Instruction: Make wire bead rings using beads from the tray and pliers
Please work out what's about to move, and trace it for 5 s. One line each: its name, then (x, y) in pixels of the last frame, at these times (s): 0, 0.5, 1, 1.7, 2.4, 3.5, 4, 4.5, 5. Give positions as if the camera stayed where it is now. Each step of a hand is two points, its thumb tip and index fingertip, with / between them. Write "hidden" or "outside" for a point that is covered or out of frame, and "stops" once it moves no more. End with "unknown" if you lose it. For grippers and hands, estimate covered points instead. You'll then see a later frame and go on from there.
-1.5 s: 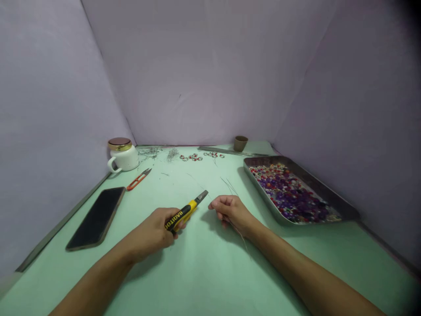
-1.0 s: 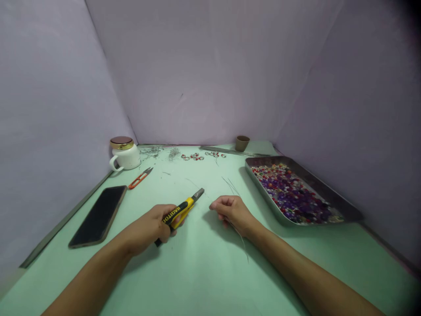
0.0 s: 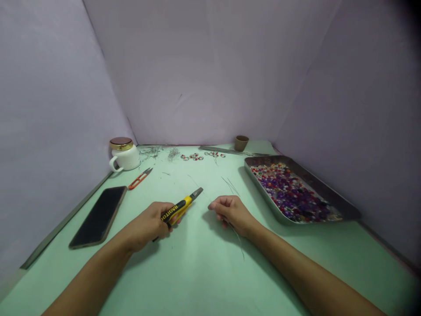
yellow and black pliers: (180, 209) (178, 206) (187, 212) (186, 210) (189, 212) (184, 207) (188, 212) stops
long thin silver wire: (214, 206) (209, 200) (209, 198) (207, 189) (209, 189) (204, 188) (206, 190) stops
left hand: (165, 234)/(175, 224) (162, 234)/(172, 222) (169, 241)/(180, 230) (170, 239)/(179, 226) (171, 242)/(183, 229) (168, 236)/(179, 226) (171, 240)/(179, 229) (169, 242)/(179, 228) (172, 239)/(183, 230)
right hand: (210, 206)/(212, 211) (211, 206)/(210, 209) (214, 204)/(212, 208) (215, 202)/(215, 206) (222, 202)/(223, 203) (217, 195)/(213, 199) (212, 202)/(216, 206) stops

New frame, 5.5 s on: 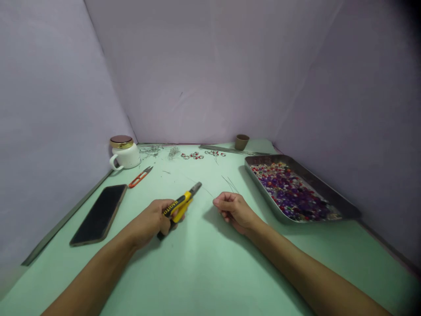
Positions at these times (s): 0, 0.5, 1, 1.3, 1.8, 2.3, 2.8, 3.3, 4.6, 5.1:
yellow and black pliers: (181, 205) (176, 201) (176, 201) (172, 202) (173, 202) (181, 207) (180, 210) (179, 211) (169, 202) (166, 201)
long thin silver wire: (207, 190) (207, 185) (208, 184) (208, 186) (210, 187) (208, 189) (205, 193) (204, 194) (206, 203) (207, 205)
left hand: (166, 231)/(176, 218) (173, 214)/(178, 204) (177, 215)/(183, 205) (175, 214)/(180, 203) (174, 215)/(176, 208) (174, 231)/(185, 218) (176, 232)/(186, 221) (175, 233)/(187, 223) (168, 221)/(177, 213) (164, 220)/(170, 214)
right hand: (213, 202)/(219, 205) (213, 198)/(220, 202) (213, 198)/(218, 202) (212, 197)/(217, 202) (213, 196)/(218, 201) (212, 197)/(217, 202) (210, 202)/(216, 207) (208, 204)/(214, 209) (210, 210)/(215, 214) (218, 194)/(212, 206)

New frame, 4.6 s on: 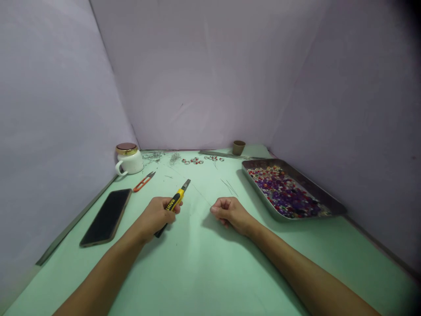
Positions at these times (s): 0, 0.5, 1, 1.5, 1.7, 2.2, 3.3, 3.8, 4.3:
yellow and black pliers: (174, 202) (171, 201) (169, 197) (171, 199) (170, 201) (189, 227) (185, 210) (182, 205) (179, 205)
long thin silver wire: (207, 203) (208, 205) (209, 205) (211, 212) (211, 211) (225, 233) (218, 206) (215, 202) (215, 207)
left hand: (173, 219)/(181, 213) (170, 218)/(175, 213) (170, 213)/(173, 208) (169, 217)/(173, 211) (164, 221)/(168, 213) (168, 252)/(178, 244) (175, 234)/(187, 222) (176, 227)/(185, 217) (174, 224)/(183, 216)
right hand: (211, 209)/(216, 213) (218, 195)/(213, 206) (212, 208)/(214, 212) (212, 214)/(217, 219) (218, 201)/(216, 207) (221, 202)/(214, 193) (220, 200)/(218, 206) (216, 205)/(214, 211) (212, 208)/(211, 213)

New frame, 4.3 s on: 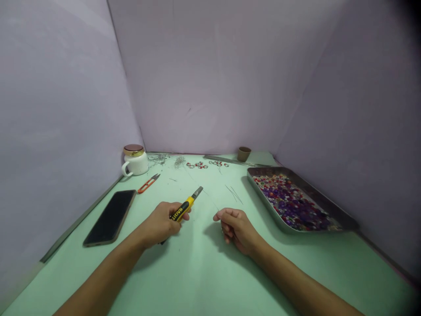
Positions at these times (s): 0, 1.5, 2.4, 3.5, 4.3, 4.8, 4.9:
yellow and black pliers: (184, 209) (194, 221) (195, 227) (192, 214) (192, 218) (194, 221) (191, 217)
long thin silver wire: (220, 213) (234, 225) (233, 235) (244, 226) (253, 237) (254, 246) (254, 244)
left hand: (178, 229)/(187, 221) (181, 244)/(194, 235) (180, 247)/(191, 241) (178, 238)/(187, 229) (179, 241)/(187, 233) (180, 245)/(190, 234) (179, 242)/(188, 230)
right hand: (217, 214)/(215, 219) (220, 211)/(221, 218) (220, 210)/(220, 218) (224, 211)/(230, 218) (223, 209)/(221, 221) (223, 208)/(222, 216) (223, 209)/(222, 215)

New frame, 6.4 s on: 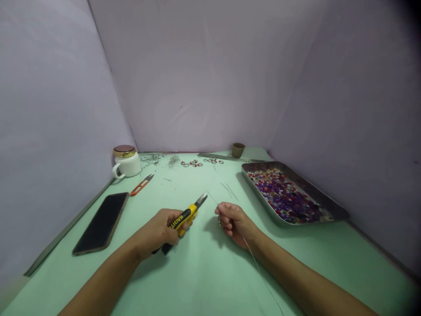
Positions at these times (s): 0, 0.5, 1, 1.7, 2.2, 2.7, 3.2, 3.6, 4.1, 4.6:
long thin silver wire: (245, 241) (246, 244) (243, 249) (234, 241) (233, 233) (232, 233) (229, 230) (229, 230) (223, 223) (219, 219)
right hand: (218, 206)/(217, 214) (216, 208)/(215, 215) (215, 208)/(211, 216) (214, 208)/(210, 215) (214, 209)/(211, 215) (213, 210)/(210, 217) (213, 211)/(211, 217) stops

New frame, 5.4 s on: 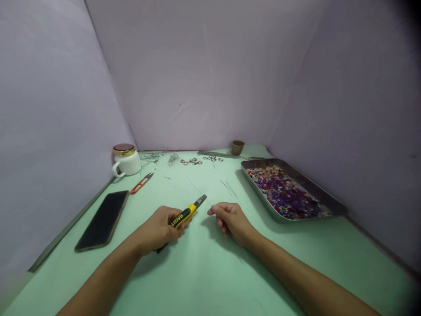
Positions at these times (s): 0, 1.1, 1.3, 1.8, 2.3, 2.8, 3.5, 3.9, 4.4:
right hand: (211, 207)/(209, 215) (213, 207)/(212, 215) (212, 208)/(211, 217) (210, 210)/(214, 214) stops

